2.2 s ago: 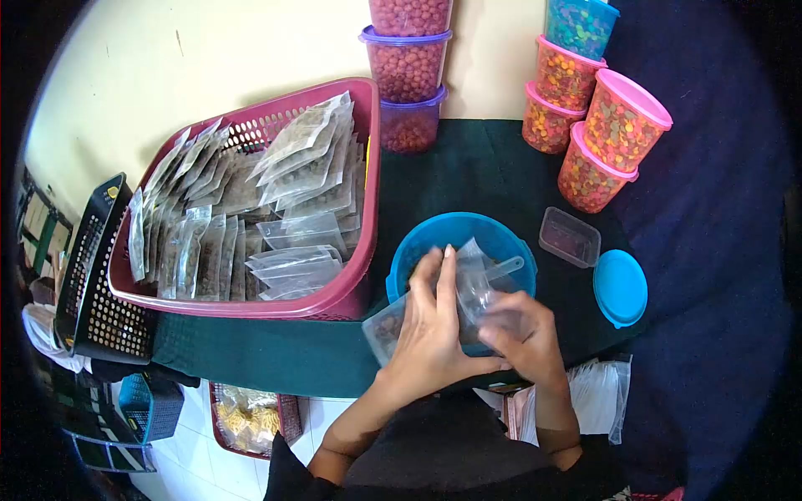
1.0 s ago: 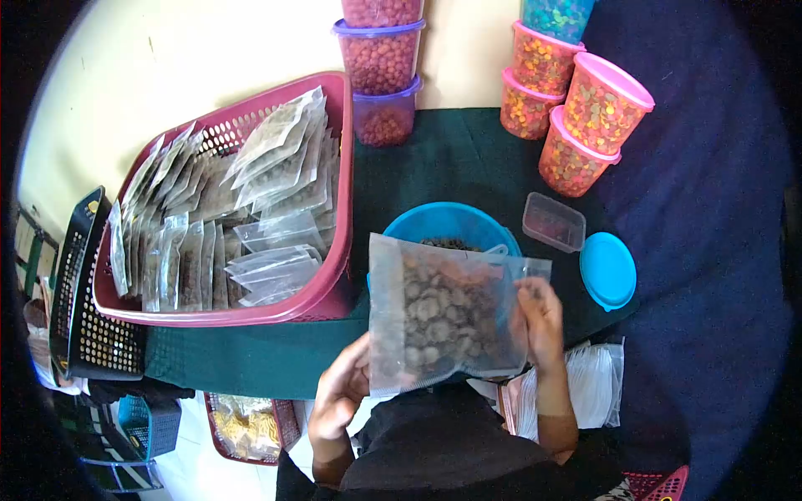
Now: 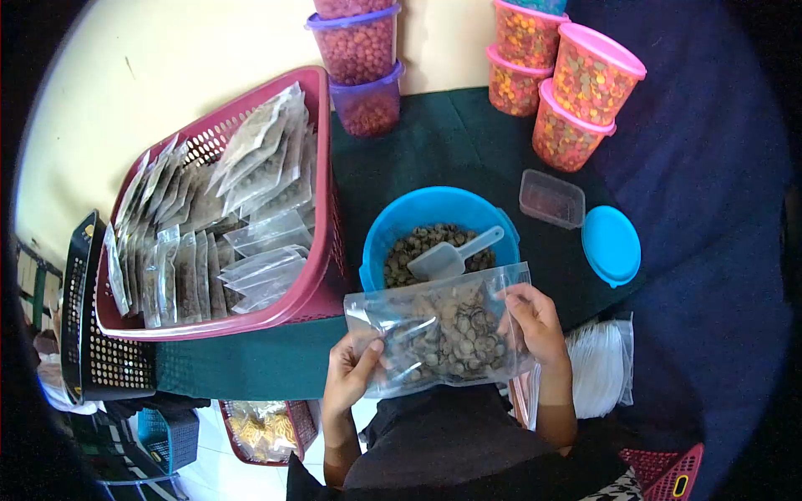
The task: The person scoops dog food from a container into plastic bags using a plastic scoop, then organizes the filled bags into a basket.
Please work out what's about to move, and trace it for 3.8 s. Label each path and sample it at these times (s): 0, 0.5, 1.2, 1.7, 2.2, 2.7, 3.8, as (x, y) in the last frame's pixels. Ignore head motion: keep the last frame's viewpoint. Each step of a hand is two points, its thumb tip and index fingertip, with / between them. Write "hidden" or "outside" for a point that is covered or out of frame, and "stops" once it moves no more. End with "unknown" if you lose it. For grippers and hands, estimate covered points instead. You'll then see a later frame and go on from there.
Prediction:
clear zip bag of brown dog food: (441, 331) (438, 365) (432, 386) (432, 395) (471, 413) (422, 425) (298, 398)
left hand: (377, 345)/(380, 337) (383, 386)/(392, 361) (382, 400)/(394, 371) (385, 409)/(396, 379) (429, 424)/(436, 394) (363, 434)/(400, 410) unknown
right hand: (510, 297)/(500, 298) (499, 322)/(493, 323) (490, 333)/(487, 335) (488, 347)/(486, 348) (528, 381)/(522, 376) (484, 401)/(476, 396) (360, 429)/(355, 420)

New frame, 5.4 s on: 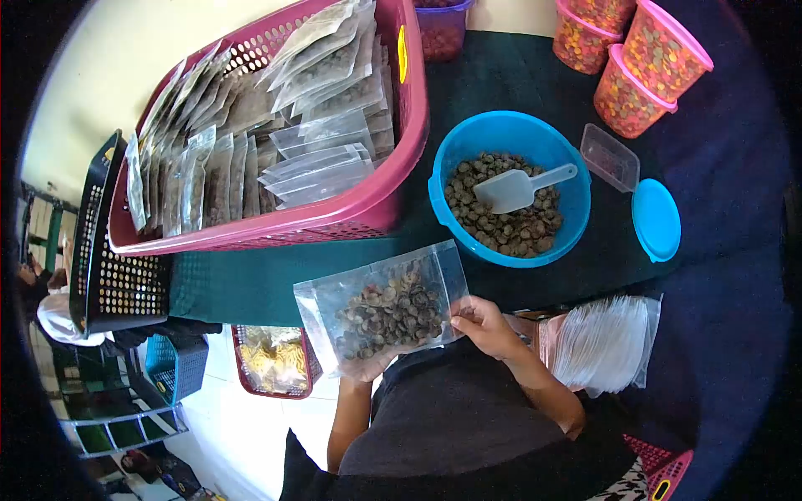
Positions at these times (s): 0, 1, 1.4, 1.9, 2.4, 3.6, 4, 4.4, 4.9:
clear zip bag of brown dog food: (382, 308) (410, 336) (412, 325) (414, 323) (409, 329) (420, 348) (422, 350) (423, 344) (420, 340)
right hand: (451, 322)/(448, 315) (479, 323)/(468, 316) (477, 311)/(471, 306) (478, 308)/(471, 301) (471, 314)/(462, 298) (474, 318)/(465, 302) (472, 311)/(470, 299) (465, 294)/(462, 294) (466, 292)/(464, 292)

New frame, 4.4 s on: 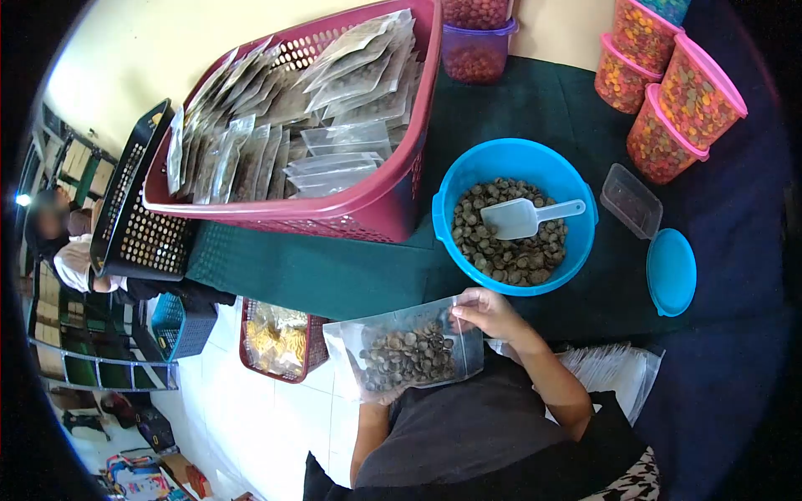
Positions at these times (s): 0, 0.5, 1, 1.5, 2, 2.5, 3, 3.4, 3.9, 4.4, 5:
clear zip bag of brown dog food: (405, 349) (403, 345) (396, 347) (400, 338) (396, 348) (376, 345) (388, 354) (381, 347) (376, 367) (352, 379) (353, 386)
left hand: (362, 352)/(391, 334) (361, 343)/(391, 330) (344, 353)/(383, 332) (344, 346)/(385, 323) (340, 362)/(378, 336) (319, 365)/(364, 332) (336, 372)/(373, 347) (328, 285)/(363, 291) (366, 321)/(374, 315) (348, 339)/(354, 332) (328, 338)/(318, 330)
right hand: (454, 310)/(452, 310) (455, 309)/(454, 308) (449, 322)/(444, 319) (453, 318)/(447, 319) (452, 344)/(444, 341) (438, 350)/(433, 346) (433, 306)/(424, 307) (398, 290)/(395, 294) (377, 328)/(385, 318) (353, 337)/(371, 326) (366, 348)/(388, 341)

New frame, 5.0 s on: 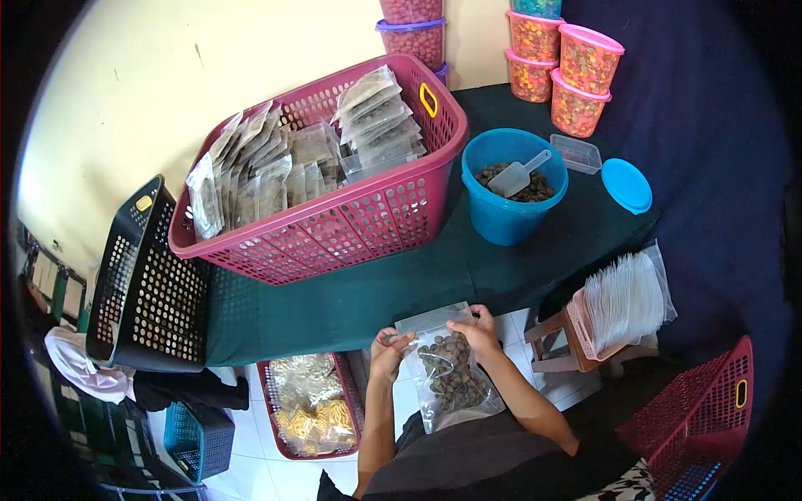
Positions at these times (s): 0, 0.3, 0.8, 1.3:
clear zip bag of brown dog food: (451, 368) (451, 370) (485, 353) (513, 327)
left hand: (409, 335)/(395, 333) (404, 339)/(387, 341) (437, 343)/(451, 340) (518, 351)/(507, 348)
right hand: (449, 323)/(464, 310) (459, 319)/(470, 307) (499, 298)/(503, 287) (524, 271)/(519, 255)

